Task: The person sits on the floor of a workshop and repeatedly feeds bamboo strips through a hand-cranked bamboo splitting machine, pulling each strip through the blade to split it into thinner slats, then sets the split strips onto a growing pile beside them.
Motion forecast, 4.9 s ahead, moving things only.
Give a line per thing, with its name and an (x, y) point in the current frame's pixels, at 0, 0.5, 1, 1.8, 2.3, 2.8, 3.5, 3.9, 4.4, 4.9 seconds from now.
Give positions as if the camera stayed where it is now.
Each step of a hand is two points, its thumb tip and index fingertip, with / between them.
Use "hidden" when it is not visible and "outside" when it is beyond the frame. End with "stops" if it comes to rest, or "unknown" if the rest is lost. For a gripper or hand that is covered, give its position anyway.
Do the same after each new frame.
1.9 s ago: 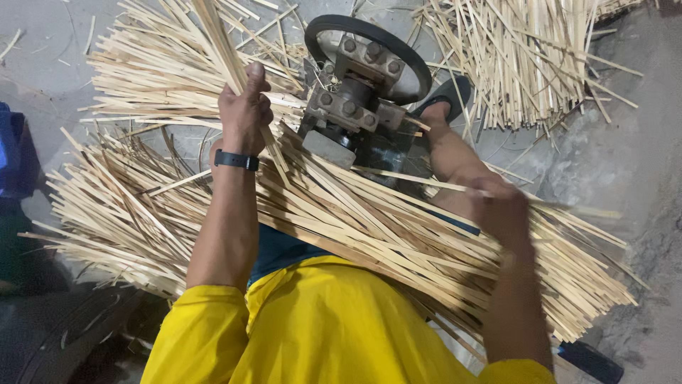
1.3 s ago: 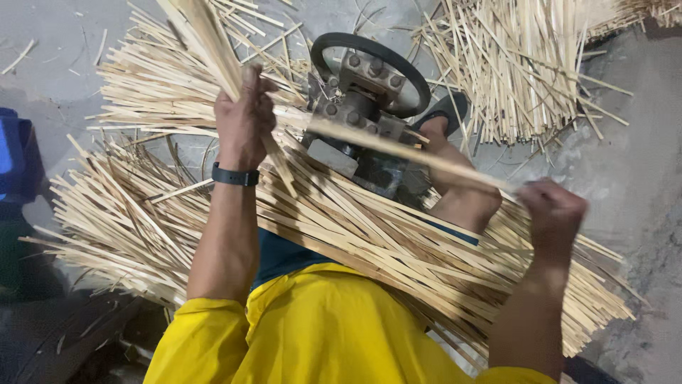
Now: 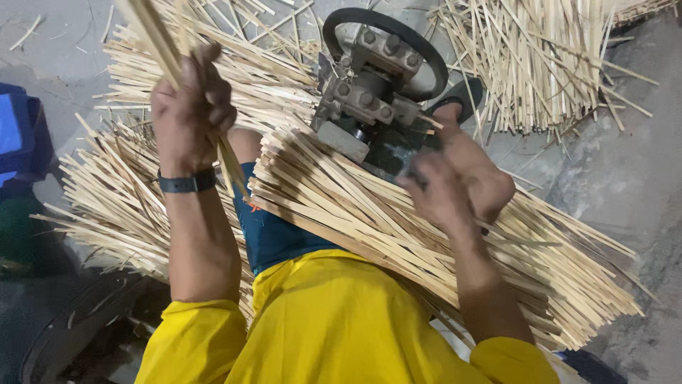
handful of bamboo strips: (170, 64) (182, 67) (204, 65) (219, 64) (225, 64) (231, 62) (231, 65) (237, 63) stops
thin bamboo strip: hidden (488, 175) (439, 150) hidden hidden hidden hidden hidden hidden hidden
thin bamboo strip: hidden hidden hidden hidden (459, 198) (476, 170) hidden hidden hidden hidden
thin brownish bamboo strip: hidden hidden hidden hidden hidden hidden (457, 193) (482, 174) (489, 178) (442, 143)
left hand: (188, 62)/(218, 58) (193, 53)/(213, 50) (229, 52)/(234, 63) (238, 58)/(249, 54) (244, 56)/(255, 56) (256, 60)/(261, 70) (255, 61)/(257, 76) (265, 63)/(266, 79) stops
right hand: (393, 176)/(406, 163) (487, 178)/(492, 173) (437, 157)/(443, 144) (430, 193)/(430, 186) (450, 192)/(451, 196) (464, 168)/(468, 164) (444, 190)/(443, 185) (456, 164)/(456, 155) (414, 181)/(421, 171) (447, 157)/(462, 148)

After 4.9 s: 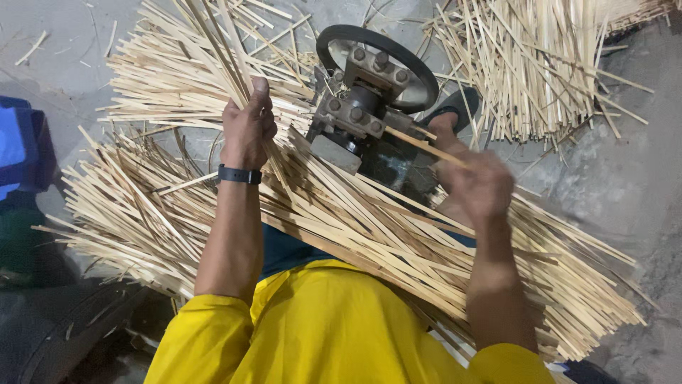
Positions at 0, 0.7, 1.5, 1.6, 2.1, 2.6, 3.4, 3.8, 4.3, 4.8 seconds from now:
handful of bamboo strips: (234, 81) (233, 80) (247, 83) (251, 84) (255, 88) (206, 66) (217, 73) (223, 72) (232, 69) (247, 71)
thin bamboo strip: hidden (463, 199) (453, 174) (449, 170) hidden hidden hidden hidden hidden hidden
thin brownish bamboo strip: hidden hidden hidden hidden hidden (441, 208) (509, 191) (458, 164) hidden hidden
thin bamboo strip: hidden hidden hidden hidden hidden hidden hidden hidden (500, 206) (432, 159)
left hand: (260, 79)/(261, 96) (255, 78)/(256, 94) (286, 77)/(286, 89) (290, 78)/(292, 90) (279, 76)/(284, 80) (218, 55)/(227, 62) (230, 64)/(246, 69) (248, 64)/(254, 87) (258, 67)/(262, 90) (285, 78)/(282, 79)
right hand: (443, 166)/(458, 157) (447, 199)/(451, 197) (426, 162)/(434, 148) (430, 166)/(442, 154) (391, 208)/(393, 199) (415, 199)/(416, 194) (507, 177)/(511, 187) (394, 182)/(396, 178) (485, 197)/(486, 200) (426, 157)/(429, 156)

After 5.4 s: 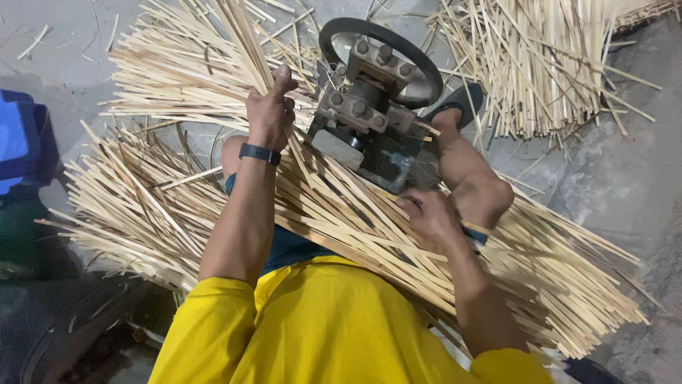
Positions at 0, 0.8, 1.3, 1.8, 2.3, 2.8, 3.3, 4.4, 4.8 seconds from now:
handful of bamboo strips: (258, 70) (247, 71) (245, 68) (243, 67) (244, 68) (245, 61) (212, 62) (246, 59) (208, 61)
thin bamboo strip: hidden (497, 186) (467, 172) hidden hidden hidden hidden hidden hidden
thin bamboo strip: hidden hidden hidden (494, 206) (469, 173) hidden hidden hidden hidden
thin bamboo strip: hidden hidden hidden hidden hidden (437, 213) (505, 196) hidden hidden
thin bamboo strip: hidden hidden hidden (407, 242) (407, 242) (407, 242) (407, 242) (426, 220) (511, 201)
left hand: (284, 68)/(286, 78) (275, 72)/(275, 80) (275, 68)/(273, 75) (273, 67)/(272, 74) (275, 67)/(272, 73) (269, 57)/(275, 70) (222, 49)/(239, 65) (266, 52)/(270, 62) (219, 44)/(235, 52)
right hand: (401, 203)/(400, 197) (521, 184)/(519, 191) (412, 175)/(414, 165) (470, 199)/(475, 195) (439, 164)/(443, 155) (407, 200)/(409, 197) (510, 196)/(512, 197) (421, 222)/(422, 220) (521, 202)/(524, 205)

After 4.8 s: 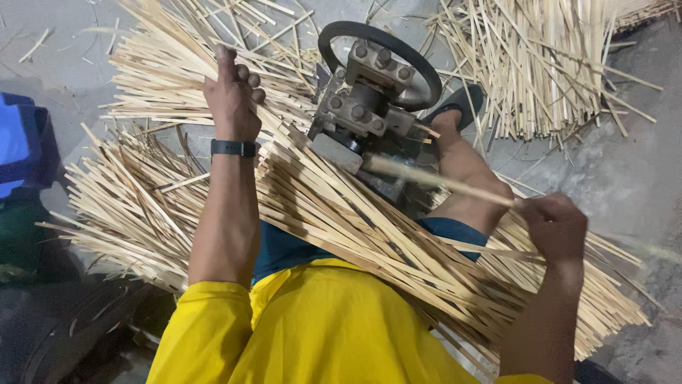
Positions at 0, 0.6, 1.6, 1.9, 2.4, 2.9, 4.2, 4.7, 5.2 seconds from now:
handful of bamboo strips: (208, 64) (235, 62) (249, 64) (250, 61) (238, 67) (232, 66) (252, 67) (250, 83) (157, 47)
thin bamboo strip: (511, 203) (496, 189) (416, 146) hidden hidden hidden hidden hidden hidden
thin bamboo strip: hidden hidden hidden hidden hidden hidden (438, 211) (493, 197) (462, 179)
left hand: (219, 47)/(236, 54) (264, 55)/(261, 72) (284, 59)/(277, 57) (274, 53)/(278, 65) (260, 57)/(265, 64) (254, 57)/(257, 61) (278, 65)/(278, 70) (287, 74)/(278, 78) (201, 41)/(188, 51)
right hand: (522, 203)/(525, 206) (481, 178)/(487, 178) (445, 179)/(444, 180) (391, 234)/(391, 226) (379, 260)/(381, 243) (464, 201)/(466, 203) (422, 207)/(426, 202) (474, 180)/(474, 176) (405, 152)/(410, 142)

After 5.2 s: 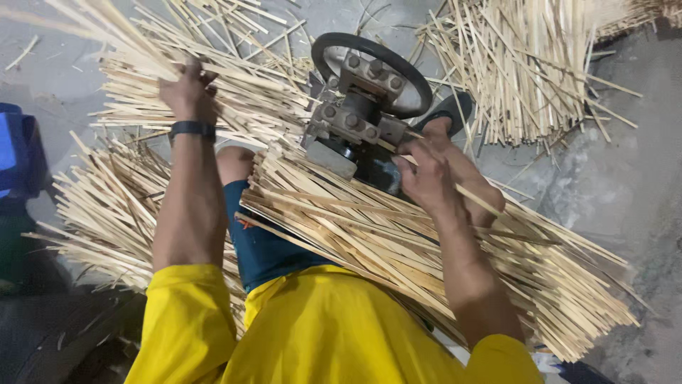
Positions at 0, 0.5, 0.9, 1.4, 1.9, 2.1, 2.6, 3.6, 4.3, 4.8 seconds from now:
handful of bamboo strips: (149, 55) (221, 53) (336, 57) (215, 54) (253, 68) (248, 69) (218, 67) (228, 68) (219, 73) (251, 73)
thin bamboo strip: hidden hidden (422, 139) (431, 166) (317, 105) (287, 90) hidden hidden hidden hidden
thin bamboo strip: hidden hidden hidden hidden hidden hidden (504, 204) (254, 76) hidden hidden
thin brownish bamboo strip: hidden hidden hidden hidden hidden hidden hidden hidden (502, 206) (401, 153)
left hand: (193, 50)/(180, 59) (251, 61)/(247, 45) (338, 108)/(349, 89) (248, 44)/(250, 56) (274, 64)/(282, 76) (266, 59)/(274, 73) (192, 11)/(210, 30) (241, 55)/(256, 67) (239, 59)/(245, 78) (271, 68)/(279, 82)
right hand: (396, 158)/(402, 148) (426, 137)/(440, 109) (437, 156)/(440, 135) (440, 174)/(445, 166) (418, 189)/(429, 183) (403, 217)/(405, 211) (502, 206)/(509, 200) (422, 205)/(424, 203) (498, 202)/(502, 207) (449, 178)/(453, 172)

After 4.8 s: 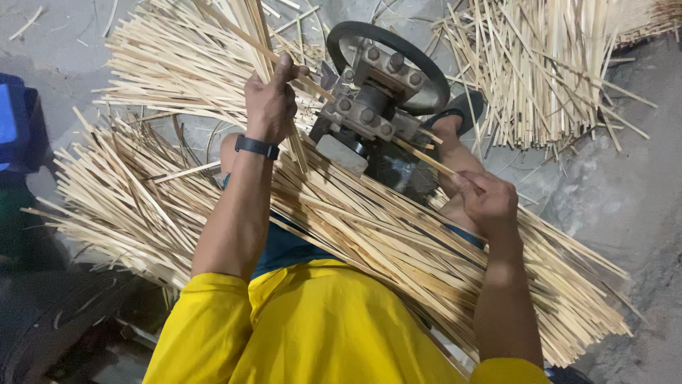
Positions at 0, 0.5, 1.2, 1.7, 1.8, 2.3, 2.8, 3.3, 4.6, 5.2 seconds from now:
handful of bamboo strips: (262, 59) (212, 46) (211, 48) (217, 54) (224, 58) (226, 63) (225, 64) (230, 67) (203, 58) (231, 64)
thin bamboo strip: hidden hidden (527, 212) (510, 206) (503, 204) (444, 170) (391, 133) hidden hidden hidden
thin bamboo strip: hidden hidden hidden hidden hidden hidden hidden hidden (447, 217) (473, 187)
left hand: (284, 55)/(291, 69) (226, 29)/(240, 40) (218, 34)/(241, 43) (226, 42)/(247, 58) (238, 46)/(254, 60) (242, 53)/(248, 77) (241, 52)/(245, 75) (253, 58)/(260, 81) (215, 38)/(217, 27) (247, 59)/(265, 61)
right hand: (458, 178)/(461, 173) (431, 206)/(437, 207) (545, 218)/(543, 217) (484, 192)/(485, 194) (466, 182)/(467, 181) (446, 173)/(455, 169) (407, 208)/(412, 204) (511, 204)/(514, 207) (432, 213)/(438, 207) (460, 184)/(466, 183)

